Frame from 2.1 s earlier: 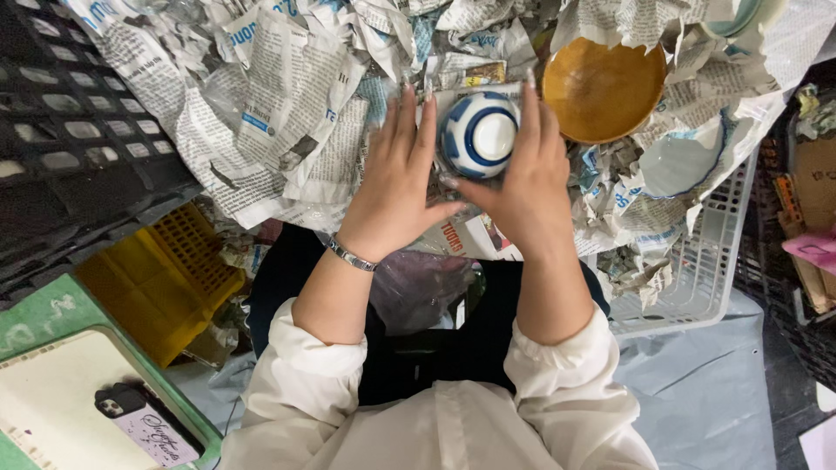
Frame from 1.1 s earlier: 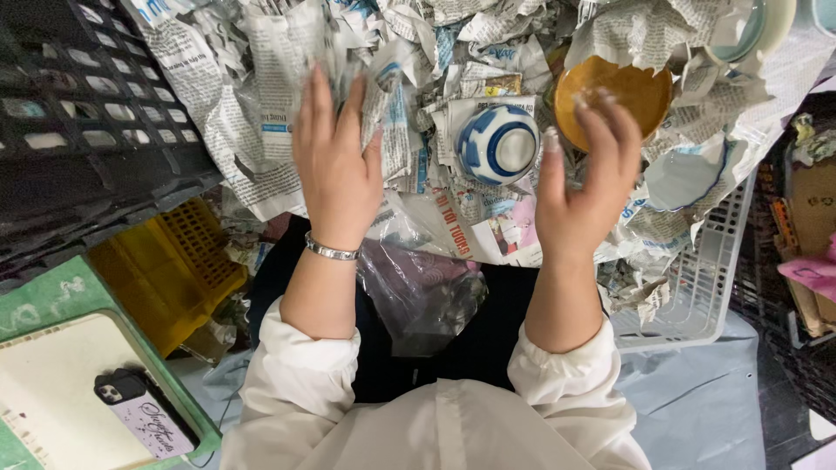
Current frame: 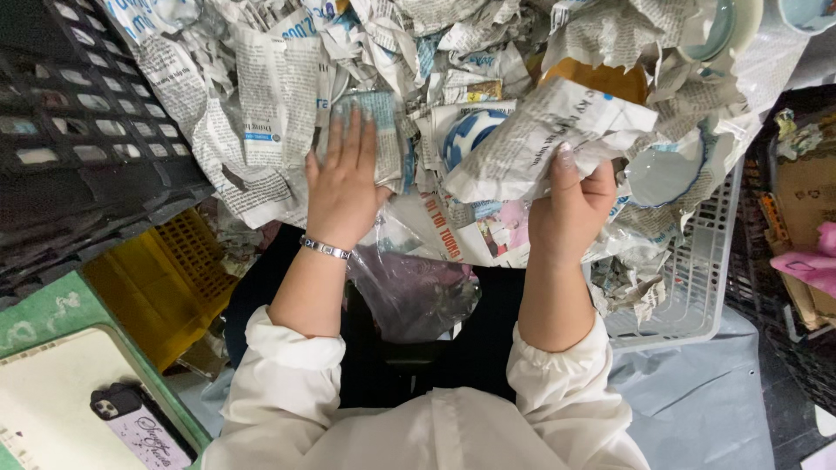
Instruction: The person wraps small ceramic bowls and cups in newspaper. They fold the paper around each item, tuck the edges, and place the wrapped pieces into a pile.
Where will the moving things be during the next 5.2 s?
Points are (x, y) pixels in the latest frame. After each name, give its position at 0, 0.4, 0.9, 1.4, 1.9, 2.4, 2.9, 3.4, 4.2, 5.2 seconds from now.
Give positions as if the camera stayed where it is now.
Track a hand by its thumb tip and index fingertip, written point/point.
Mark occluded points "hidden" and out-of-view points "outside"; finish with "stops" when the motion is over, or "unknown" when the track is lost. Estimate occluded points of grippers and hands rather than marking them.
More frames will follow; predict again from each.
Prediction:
small folded newspaper piece: (549, 141) (383, 156) (375, 133) hidden hidden hidden hidden hidden (385, 153) hidden
newspaper piece with small blue box: (277, 94) (277, 94) (266, 117) (292, 146) (336, 194) (359, 163) (363, 173) (340, 150) (336, 184) hidden
folded blue, green and yellow newspaper: (372, 137) (372, 137) (372, 137) (372, 137) (372, 137) (372, 137) (372, 137) (372, 137) (357, 123) (340, 146)
left hand: (394, 188)/(371, 110) (290, 119)/(257, 81) (283, 110)/(248, 83) (299, 136)/(297, 111) (344, 181)/(338, 206) (341, 149)/(339, 130) (341, 178)/(322, 128) (363, 140)/(331, 119) (375, 185)/(359, 123) (349, 196)/(390, 177)
right hand: (566, 152)/(574, 135) (403, 183)/(389, 165) (369, 190)/(357, 148) (376, 197)/(378, 162) (400, 189)/(414, 142) (424, 161)/(411, 136) (376, 208)/(375, 171) (366, 194)/(361, 142) (398, 175)/(470, 97) (383, 197)/(376, 155)

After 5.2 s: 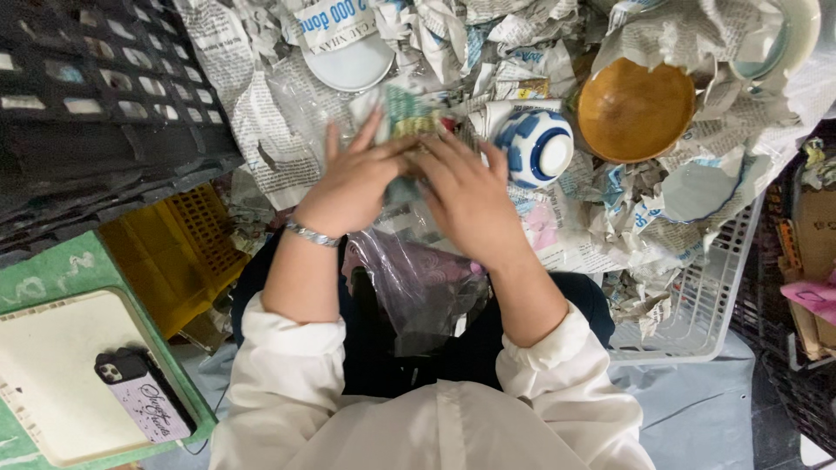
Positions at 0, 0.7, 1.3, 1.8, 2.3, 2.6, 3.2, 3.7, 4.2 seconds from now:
folded blue, green and yellow newspaper: (409, 131) (423, 104) stops
large newspaper sheet with blue headline: (666, 35) (666, 35) (666, 35) (666, 35) outside outside outside outside outside
left hand: (382, 185)/(425, 171) (413, 163)/(400, 117) (392, 147)/(373, 100) (414, 134)/(409, 118) (481, 151)/(485, 130) (475, 139)/(480, 117) (478, 140)/(484, 118) (480, 144)/(486, 118) (486, 145)/(491, 120)
right hand: (421, 190)/(420, 147) (417, 181)/(419, 132) (384, 210)/(411, 147) (419, 208)/(429, 155) outside outside (652, 45)/(665, 30) (673, 9)/outside (712, 14)/(722, 2)

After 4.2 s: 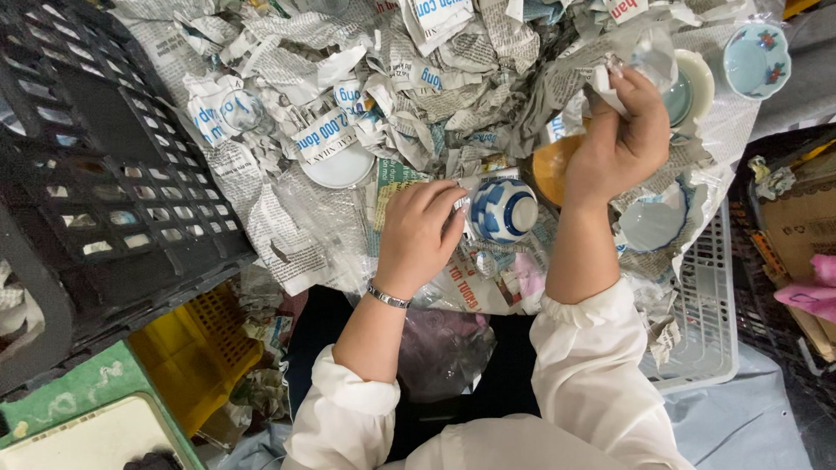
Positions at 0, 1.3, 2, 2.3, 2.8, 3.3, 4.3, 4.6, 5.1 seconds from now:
large newspaper sheet with blue headline: (601, 72) (495, 167) (446, 183) (481, 226) (526, 220) (483, 186) (484, 220) (488, 254) (481, 208)
left hand: (461, 213)/(461, 192) (433, 264)/(387, 172) (422, 222)/(418, 188) (440, 290)/(469, 225) (442, 275)/(422, 185) (427, 220)/(431, 206) (456, 238)/(426, 168) (448, 251)/(438, 184) (449, 252)/(408, 172)
right hand: (609, 92)/(613, 84) (576, 203)/(577, 174) (551, 260)/(581, 187) (466, 285)/(508, 209) (606, 219)/(605, 208) (522, 224)/(522, 207) (545, 237)/(531, 237) (604, 228)/(570, 199) (511, 207)/(513, 197)

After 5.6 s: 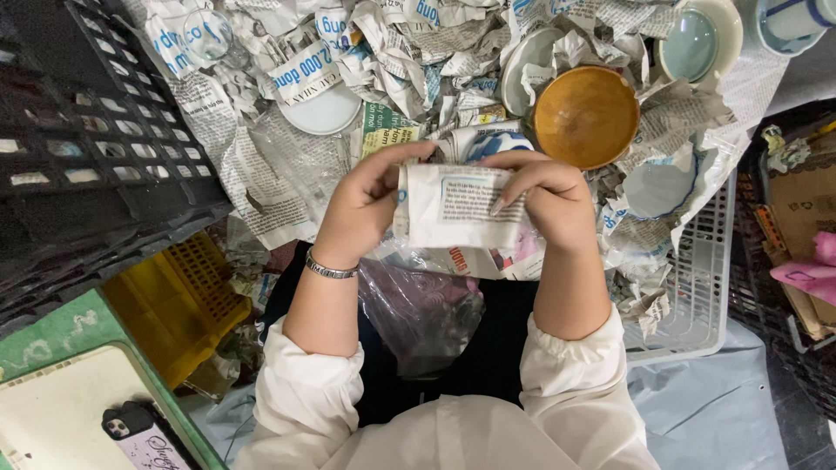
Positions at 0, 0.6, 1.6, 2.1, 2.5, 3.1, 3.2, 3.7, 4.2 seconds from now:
large newspaper sheet with blue headline: (460, 206) (431, 171) (433, 211) (389, 152) (398, 141) stops
left hand: (408, 195)/(425, 149) (406, 169)/(376, 113) (431, 182)/(407, 190) (393, 157)/(396, 127) (423, 176)/(409, 131) (426, 159)/(407, 124) (429, 154)/(420, 125) (428, 139)/(427, 121) (435, 147)/(436, 122)
right hand: (518, 192)/(507, 197) (547, 185)/(515, 133) (456, 173)/(456, 158) (511, 138)/(518, 110) (550, 100)/(558, 78) (514, 113)/(516, 94) (533, 89)/(541, 77) (557, 78)/(597, 25) (561, 72)/(576, 35)

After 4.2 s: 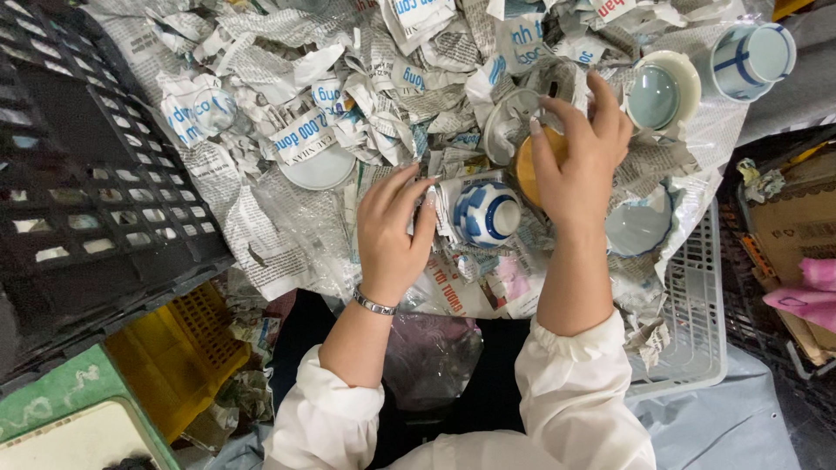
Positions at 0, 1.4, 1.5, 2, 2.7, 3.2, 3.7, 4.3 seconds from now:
crumpled newspaper scrap: hidden (402, 6) (405, 7) (474, 181) (382, 203) (385, 194) (375, 197) (375, 197)
left hand: (429, 202)/(428, 181) (391, 202)/(405, 195) (390, 201)/(407, 193) (377, 187)/(416, 187) (373, 214)/(361, 181) (412, 214)/(409, 193) (407, 244)/(392, 195) (411, 214)/(395, 183)
right hand: (536, 133)/(546, 103) (411, 37)/outside (411, 16)/(410, 2) (502, 216)/(502, 216) (399, 285)/(390, 228) (394, 266)/(397, 219) (435, 254)/(437, 228) (435, 110)/(435, 106)

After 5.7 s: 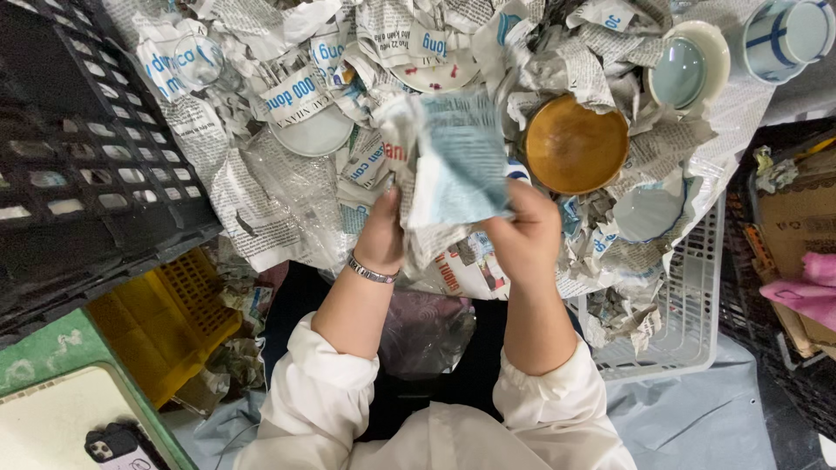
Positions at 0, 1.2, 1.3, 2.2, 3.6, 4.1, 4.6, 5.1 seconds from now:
newspaper piece with photo and teal panel: (451, 163) (480, 216) (476, 201) (486, 188) (477, 153) (464, 180) (511, 160) (482, 184)
left hand: (391, 181)/(435, 157) (440, 208)/(447, 200) (429, 196)/(440, 203) (443, 234)/(443, 193) (428, 164)/(385, 108) (452, 198)/(437, 139) (460, 191)/(419, 112) (447, 185)/(446, 208)
right hand: (479, 207)/(483, 182) (520, 211)/(524, 190) (513, 207)/(520, 189) (516, 230)/(514, 186) (464, 191)/(472, 169) (478, 181)/(489, 148) (522, 164)/(532, 141) (515, 168)/(501, 151)

